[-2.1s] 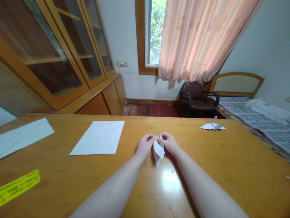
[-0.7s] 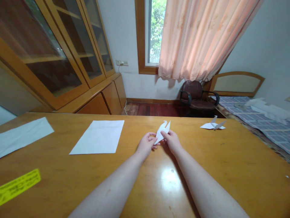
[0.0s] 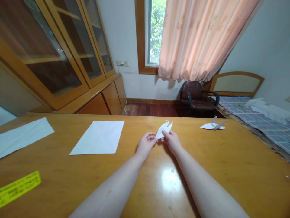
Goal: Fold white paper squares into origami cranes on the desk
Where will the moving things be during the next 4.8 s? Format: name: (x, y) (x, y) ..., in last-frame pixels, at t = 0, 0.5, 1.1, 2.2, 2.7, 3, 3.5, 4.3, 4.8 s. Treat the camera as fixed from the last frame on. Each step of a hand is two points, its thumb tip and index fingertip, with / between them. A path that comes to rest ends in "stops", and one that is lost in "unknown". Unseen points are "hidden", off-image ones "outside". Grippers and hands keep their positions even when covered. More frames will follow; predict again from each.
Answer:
white origami crane: (163, 130) (164, 130) (164, 130) (166, 133) (166, 133) (162, 136) (159, 134) stops
left hand: (159, 139)/(156, 136) (158, 137)/(156, 138) (159, 139)/(155, 138) (161, 140)/(159, 141) (160, 141)/(159, 140) (159, 139)/(159, 144) (156, 137)/(156, 140) (152, 133)/(151, 135) (154, 135)/(152, 134)
right hand: (162, 131)/(161, 133) (162, 131)/(161, 132) (161, 133)/(161, 134) (160, 135)/(161, 136) (161, 133)/(163, 134) (158, 137)/(159, 137) (159, 134)/(161, 140) (159, 134)/(160, 140) (161, 132)/(160, 137)

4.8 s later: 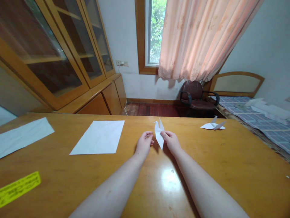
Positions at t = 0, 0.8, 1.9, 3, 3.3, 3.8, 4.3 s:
left hand: (154, 135)/(152, 134) (158, 137)/(159, 136) (160, 139)/(156, 130) (160, 138)/(157, 142) (162, 140)/(159, 146) stops
right hand: (161, 132)/(160, 137) (161, 134)/(158, 133) (161, 134)/(162, 126) (161, 134)/(161, 137) (161, 133)/(161, 137) (160, 135)/(160, 139) (163, 132)/(163, 135)

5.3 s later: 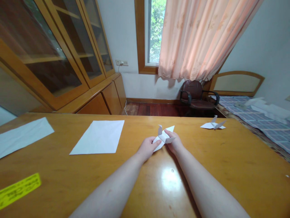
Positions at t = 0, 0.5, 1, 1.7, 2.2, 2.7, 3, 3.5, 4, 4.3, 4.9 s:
white origami crane: (163, 137) (163, 137) (162, 136) (156, 131) (157, 132) (162, 128) (166, 126) (210, 105) (246, 127) (232, 124) (235, 125)
left hand: (162, 141)/(161, 145) (161, 141)/(161, 144) (160, 140)/(161, 141) (156, 135)/(156, 134) (156, 136)/(157, 136) (155, 135)/(155, 139) (152, 133)/(154, 139) (153, 133)/(153, 139) (153, 135)/(153, 139) stops
right hand: (165, 130)/(164, 134) (165, 130)/(164, 133) (165, 129)/(164, 134) (164, 131)/(164, 130) (162, 132)/(164, 135) (168, 129)/(169, 133) (172, 128)/(172, 132) (212, 112)/(211, 116) (246, 131)/(246, 133) (234, 127)/(235, 129) (244, 135)/(246, 134)

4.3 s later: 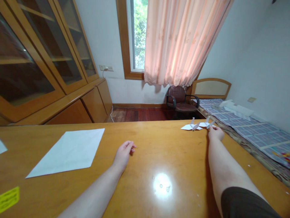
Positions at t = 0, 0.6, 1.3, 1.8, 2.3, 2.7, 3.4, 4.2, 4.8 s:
white paper square: (72, 150) (72, 150) (72, 150) (75, 150) (76, 148) (74, 149) (71, 131) (139, 147) (147, 144)
left hand: (134, 142)/(134, 147) (135, 143)/(136, 148) (111, 139)/(111, 138) (62, 147)/(48, 152) (57, 149)/(50, 150) (52, 149)/(49, 151) (48, 142)/(43, 142) (125, 151)/(125, 142) (147, 155)/(143, 142)
right hand: (210, 127)/(211, 128) (218, 133)/(219, 133) (156, 139)/(160, 147) (155, 139)/(159, 146) (155, 139)/(159, 146) (155, 139)/(159, 146) (155, 139)/(159, 146) (156, 137)/(157, 144) (152, 145)/(148, 139)

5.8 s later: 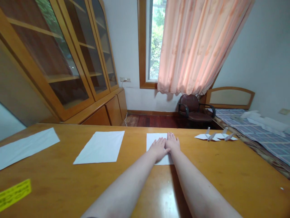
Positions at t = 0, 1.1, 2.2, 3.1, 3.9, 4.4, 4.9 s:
white paper square: (161, 148) (163, 144) (163, 142) (162, 142) (156, 138) (156, 137) (157, 136)
left hand: (168, 149)/(163, 139) (153, 151)/(153, 141) (143, 135)/(146, 134) (152, 146)/(153, 142) (144, 138)/(145, 139) stops
right hand: (165, 139)/(169, 134) (171, 132)/(171, 129) (161, 146)/(161, 142) (161, 144)/(160, 143) (167, 141)/(163, 141) (166, 144)/(165, 140) (168, 142)/(165, 141)

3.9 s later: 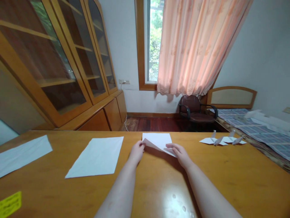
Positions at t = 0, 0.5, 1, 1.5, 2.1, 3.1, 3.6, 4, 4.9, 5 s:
left hand: (146, 144)/(147, 145) (145, 143)/(145, 144) (145, 144)/(146, 145) (144, 150)/(145, 145) (148, 146)/(149, 145) (146, 144)/(145, 145) (145, 145)/(144, 142) (144, 147)/(143, 142) stops
right hand: (172, 148)/(167, 147) (170, 150)/(169, 146) (172, 148)/(169, 146) (174, 151)/(171, 149) (174, 145)/(173, 147) (173, 146)/(173, 147) (174, 146)/(175, 149) (173, 147)/(175, 150) (173, 147)/(175, 146) (173, 147)/(175, 145)

